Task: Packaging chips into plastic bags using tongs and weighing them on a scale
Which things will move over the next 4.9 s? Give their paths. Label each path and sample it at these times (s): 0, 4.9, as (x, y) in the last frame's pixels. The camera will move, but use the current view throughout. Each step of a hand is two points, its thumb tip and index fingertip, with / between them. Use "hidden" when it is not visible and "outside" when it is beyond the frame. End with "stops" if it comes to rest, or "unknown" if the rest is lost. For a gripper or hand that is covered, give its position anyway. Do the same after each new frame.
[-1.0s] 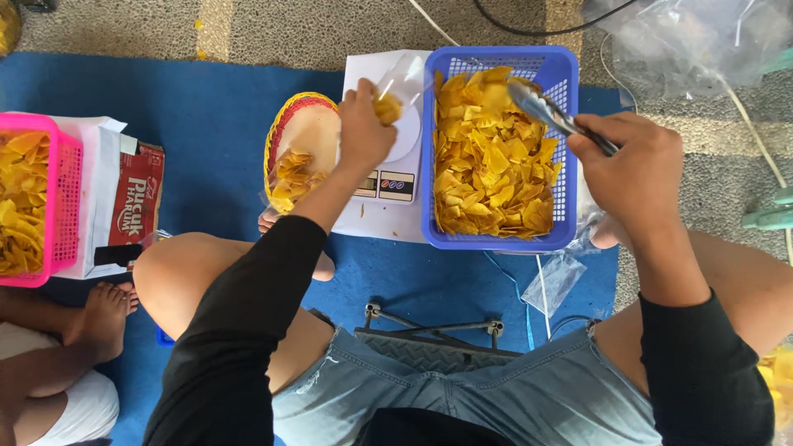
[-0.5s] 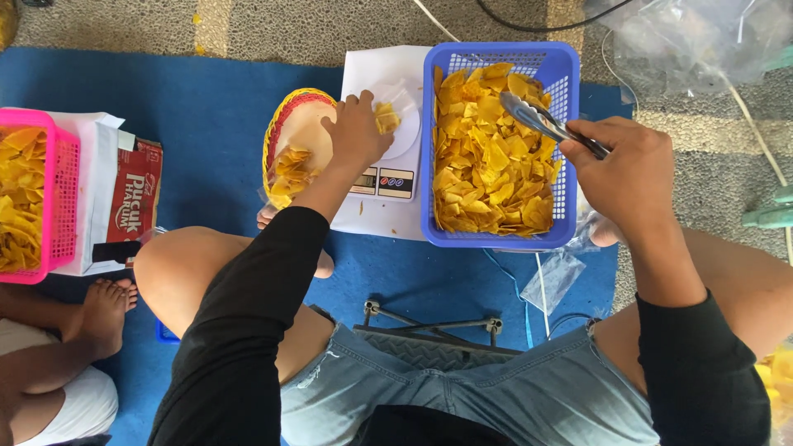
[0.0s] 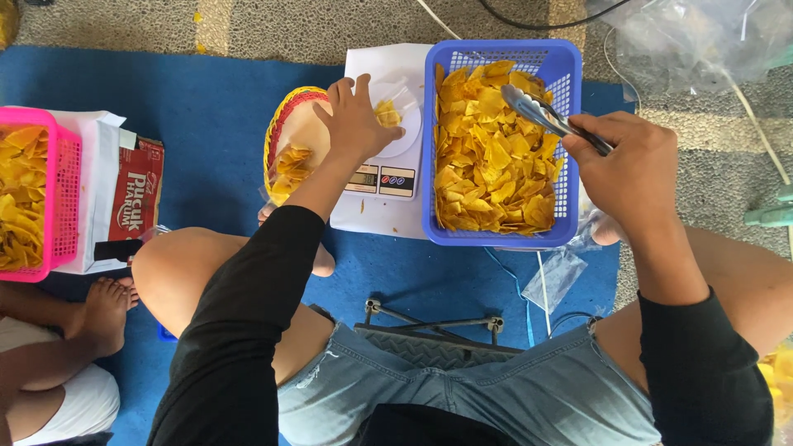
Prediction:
metal tongs: (554, 119) (493, 144)
small clear bag of chips: (389, 111) (373, 125)
right hand: (567, 139)/(571, 117) (510, 151)/(512, 145)

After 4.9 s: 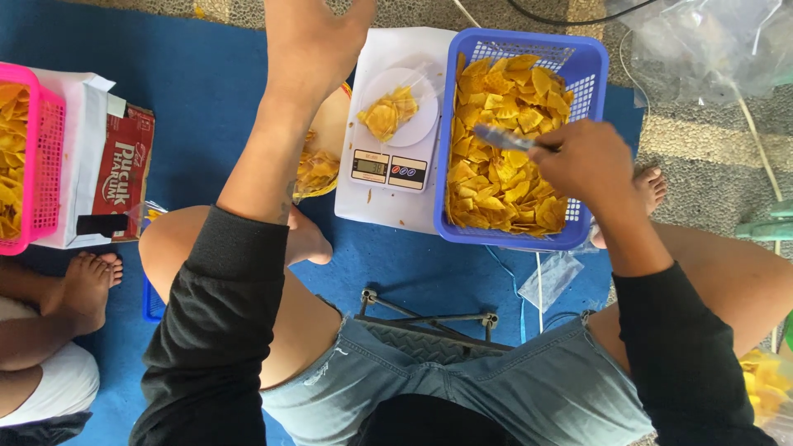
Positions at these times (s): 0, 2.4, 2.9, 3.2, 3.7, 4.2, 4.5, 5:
metal tongs: (514, 141) (449, 107) (443, 100) (459, 92) (583, 90) (671, 92) (641, 116) (647, 115)
right hand: (532, 150)/(533, 143) (467, 112)/(463, 104) (460, 114)/(462, 103) (478, 109)/(478, 99) (597, 112)/(601, 92) (685, 134)/(689, 116) (649, 131)/(658, 113) (656, 135)/(659, 128)

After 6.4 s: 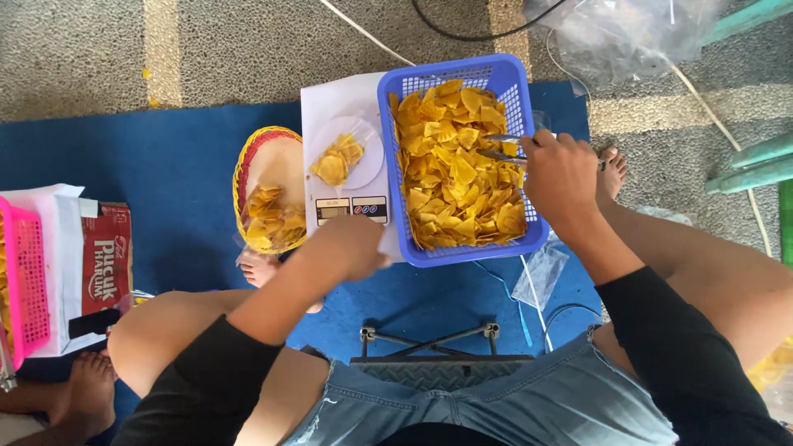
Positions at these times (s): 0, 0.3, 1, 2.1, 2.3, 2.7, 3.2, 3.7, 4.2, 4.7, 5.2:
metal tongs: (508, 147) (517, 144) (439, 140) (383, 163) (396, 154) (527, 99) (519, 143) (480, 155) (479, 153) (493, 155) (524, 139)
single yellow chip: hidden hidden (392, 129) (361, 172) stops
left hand: (381, 258)/(374, 239) (380, 275)/(369, 258) (395, 329)/(388, 327) (386, 318)/(395, 315) (383, 317)/(390, 314) (387, 323)/(396, 317) (392, 299)/(394, 295) (332, 152)/(312, 121) (350, 153)/(325, 124) (340, 199)/(339, 194) (369, 282)/(371, 292)
right hand: (535, 162)/(527, 152) (544, 161)/(536, 150) (457, 150)/(454, 136) (403, 176)/(420, 175) (419, 160)/(428, 168) (551, 112)/(548, 115) (535, 159)/(540, 135) (496, 174)/(500, 142) (497, 171)/(501, 138) (512, 167)/(517, 148) (530, 150)/(550, 156)

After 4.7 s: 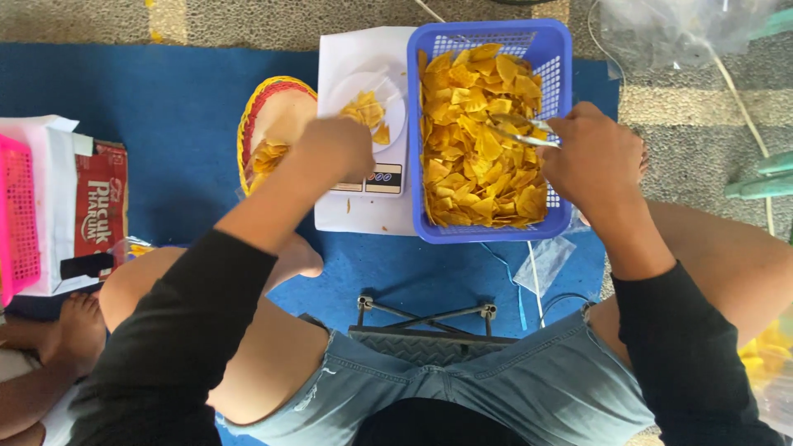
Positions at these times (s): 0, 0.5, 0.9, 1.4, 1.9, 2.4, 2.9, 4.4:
metal tongs: (527, 131) (561, 118) (543, 109) (533, 117) (495, 106) (415, 128) (416, 140) (421, 135)
left hand: (358, 163)/(355, 157) (379, 253)/(381, 263) (383, 267)/(382, 270) (380, 262)/(380, 269) (387, 283)/(389, 286) (385, 284)/(393, 281) (383, 281)/(392, 277) (389, 260)/(379, 260)
right hand: (546, 147)/(553, 127) (567, 130)/(587, 140) (551, 123)/(560, 118) (553, 128)/(552, 121) (510, 123)/(508, 106) (442, 143)/(441, 132) (432, 151)/(426, 140) (439, 153)/(432, 128)

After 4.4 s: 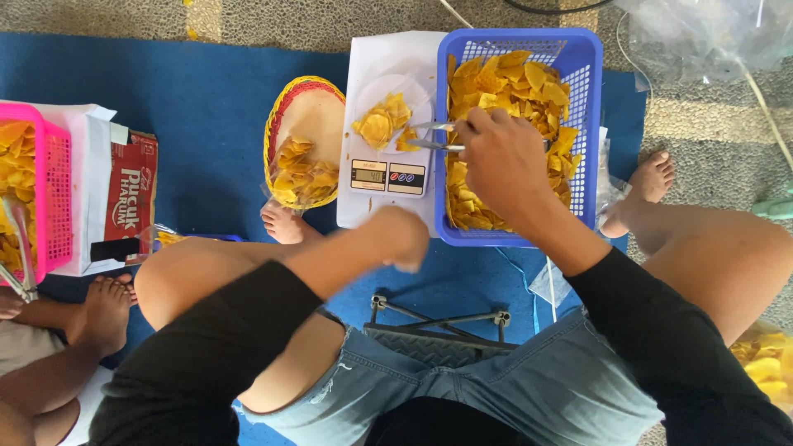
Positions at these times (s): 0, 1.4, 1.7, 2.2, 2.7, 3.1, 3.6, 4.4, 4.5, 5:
metal tongs: (449, 136) (450, 147) (438, 142) (441, 141) (447, 103) (454, 108) (552, 87) (583, 104) (591, 94) (620, 91)
small clear bag of chips: (384, 119) (353, 102) (341, 113) (341, 130) (348, 134) (388, 106) (295, 85) (315, 147) (320, 136) (320, 115)
single yellow chip: (406, 140) (406, 140) (406, 140) (414, 136) (399, 89) (396, 96) hidden hidden hidden hidden
left hand: (409, 258)/(399, 258) (359, 130)/(336, 98) (346, 139)/(323, 109) (344, 155)/(325, 124) (356, 158)/(338, 127) (397, 133)/(374, 84) (324, 101)/(294, 83) (322, 148)/(305, 142) (318, 151)/(308, 147) (308, 123)/(306, 101)
right hand: (465, 155)/(460, 130) (447, 166)/(442, 150) (445, 155)/(442, 147) (449, 151)/(447, 143) (462, 121)/(459, 104) (467, 129)/(472, 100) (568, 131)/(574, 95) (597, 137)/(600, 106) (606, 129)/(610, 99) (630, 124)/(642, 91)

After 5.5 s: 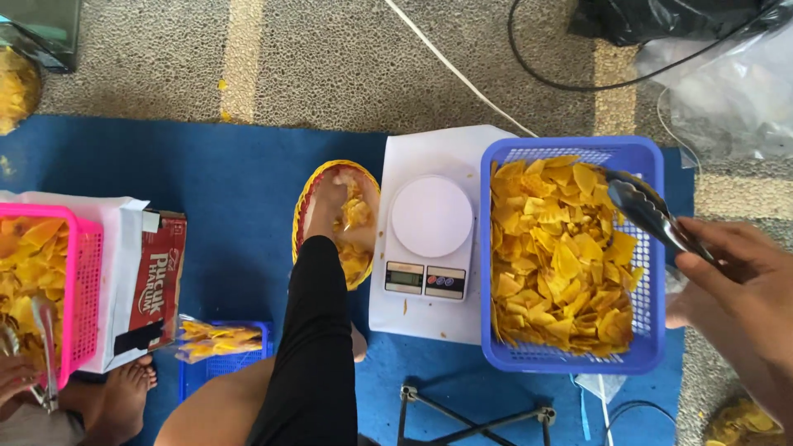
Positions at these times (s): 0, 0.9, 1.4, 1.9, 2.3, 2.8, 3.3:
metal tongs: (663, 225) (669, 278) (695, 259) outside outside outside outside
small clear bag of chips: (354, 206) (344, 255) (354, 257) (346, 264) stops
empty clear plastic bag: (601, 385) (601, 385) (601, 385) (601, 385) (601, 385) (610, 366) (617, 404)
left hand: (337, 184)/(333, 171) (336, 249)/(342, 233) (342, 258)/(347, 228) (571, 331)/(581, 311) (593, 375)/(593, 366) (598, 405)/(579, 380) (590, 401)/(593, 387)
right hand: (681, 256)/(683, 219) (691, 321)/(692, 275) (716, 296)/(718, 256) outside outside outside outside

